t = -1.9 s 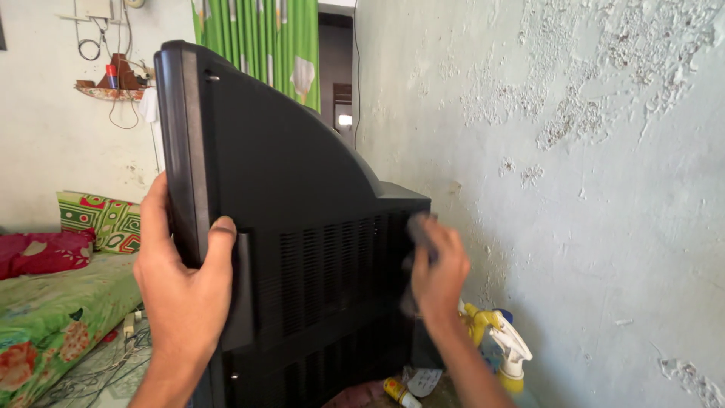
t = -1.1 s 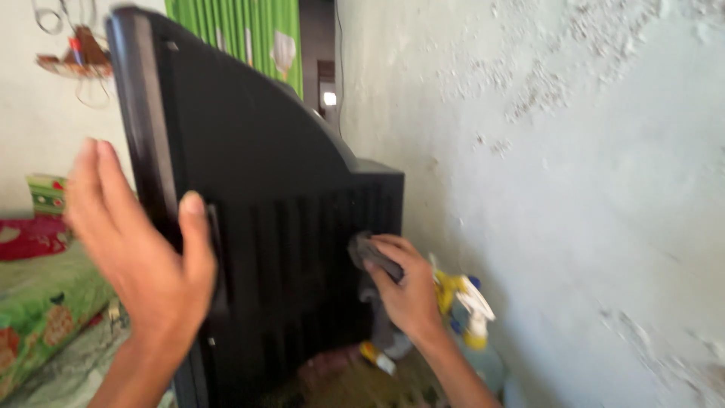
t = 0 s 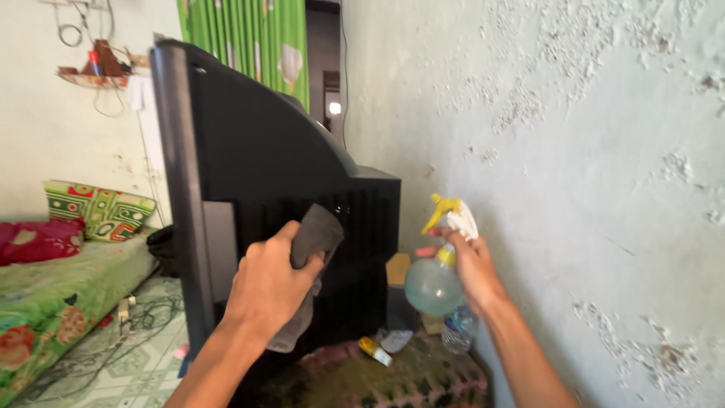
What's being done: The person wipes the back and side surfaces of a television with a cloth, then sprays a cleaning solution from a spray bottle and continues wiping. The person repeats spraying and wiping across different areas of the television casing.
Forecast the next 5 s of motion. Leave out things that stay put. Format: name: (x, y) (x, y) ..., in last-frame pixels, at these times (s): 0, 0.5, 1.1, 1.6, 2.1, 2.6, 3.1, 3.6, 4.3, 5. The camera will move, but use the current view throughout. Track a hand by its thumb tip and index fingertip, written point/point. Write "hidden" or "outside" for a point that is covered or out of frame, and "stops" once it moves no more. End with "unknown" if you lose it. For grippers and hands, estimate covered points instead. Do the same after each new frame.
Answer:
dark gray cloth: (310, 258) (307, 252) (309, 254) (287, 271) (232, 295) (217, 303) (214, 300) (245, 295) (283, 277) (326, 279)
spray bottle with yellow and white trigger: (439, 265) (459, 238) (458, 228) (444, 230) (379, 237) (426, 205) (431, 201) (484, 185) (487, 196) (418, 315)
left hand: (318, 255)/(299, 231) (315, 251)/(298, 227) (313, 255)/(297, 232) (291, 274)/(272, 243) (236, 304)/(218, 259) (220, 308)/(206, 264) (224, 303)/(211, 276) (256, 295)/(242, 270) (292, 280)/(280, 254) (339, 277)/(319, 250)
right hand: (449, 235)/(432, 234) (417, 174)/(429, 217) (409, 174)/(426, 213) (379, 179)/(411, 220) (300, 186)/(342, 230) (337, 180)/(385, 213) (333, 173)/(379, 203) (391, 151)/(440, 185) (397, 157)/(427, 181) (403, 274)/(399, 275)

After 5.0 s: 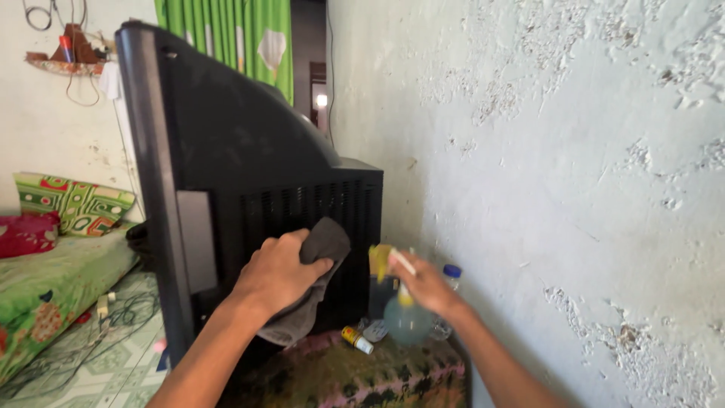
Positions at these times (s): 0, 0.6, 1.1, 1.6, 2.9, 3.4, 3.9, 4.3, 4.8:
dark gray cloth: (315, 269) (346, 252) (384, 222) (374, 211) (372, 207) (354, 216) (366, 213) (366, 210) (357, 214)
spray bottle with yellow and white trigger: (406, 304) (423, 300) stops
left hand: (327, 266)/(309, 241) (341, 226)/(336, 215) (295, 233)/(313, 189) (290, 250)/(292, 205) (288, 255)/(289, 213) stops
right hand: (391, 264)/(387, 266) (359, 211)/(371, 198) (383, 201)/(400, 188) (383, 210)/(380, 183) (381, 213)/(382, 177) (366, 225)/(359, 183) (376, 223)/(372, 184) (374, 216)/(378, 179) (357, 208)/(365, 184)

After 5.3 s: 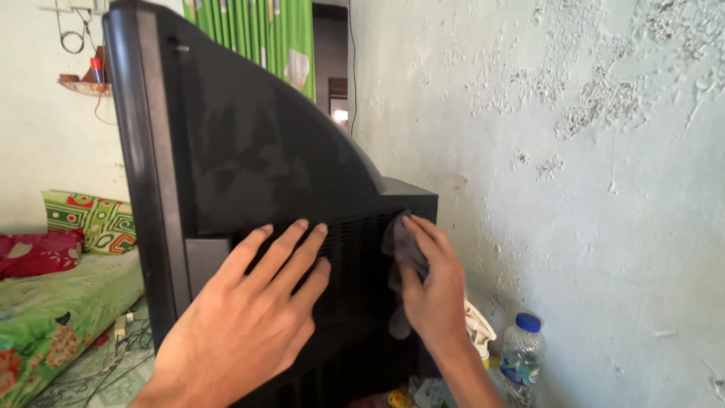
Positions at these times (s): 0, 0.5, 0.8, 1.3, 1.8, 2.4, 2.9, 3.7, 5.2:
dark gray cloth: (402, 258) (408, 258) (402, 266) (398, 268) (394, 270) (379, 271) (319, 286) (335, 284) (323, 295)
left hand: (308, 318)/(313, 259) (307, 319)/(311, 261) (304, 323)/(313, 264) (307, 329)/(315, 266) (302, 317)/(308, 263) (253, 285)/(115, 199) (239, 287)/(103, 196) (242, 293)/(112, 204) (185, 274)/(133, 214)
right hand: (405, 256)/(406, 216) (417, 264)/(402, 220) (414, 276)/(399, 228) (412, 275)/(395, 227) (407, 263)/(394, 224) (386, 274)/(375, 226) (349, 304)/(305, 253) (355, 295)/(312, 247) (343, 296)/(314, 249)

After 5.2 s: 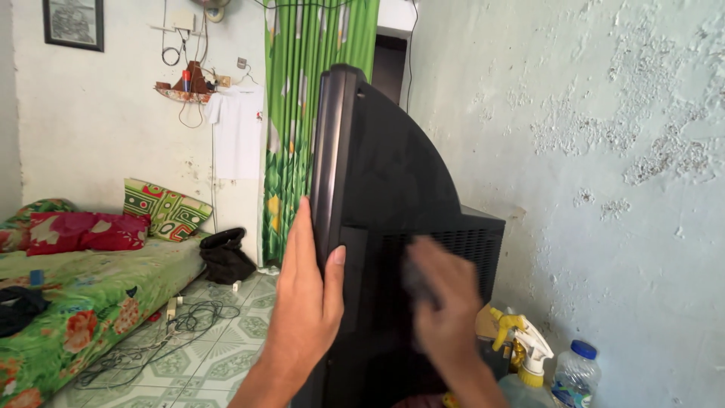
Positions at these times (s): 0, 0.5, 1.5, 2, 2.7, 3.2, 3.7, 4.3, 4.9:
dark gray cloth: (417, 283) (430, 223) (369, 174) (359, 202) (383, 215) (372, 283) (404, 275) (392, 294) (415, 286)
right hand: (430, 286)/(415, 246) (432, 225)/(439, 188) (389, 194)/(382, 149) (370, 224)/(363, 172) (394, 233)/(389, 188) (373, 300)/(386, 256) (395, 290)/(409, 249) (397, 292)/(402, 250) (426, 298)/(424, 255)

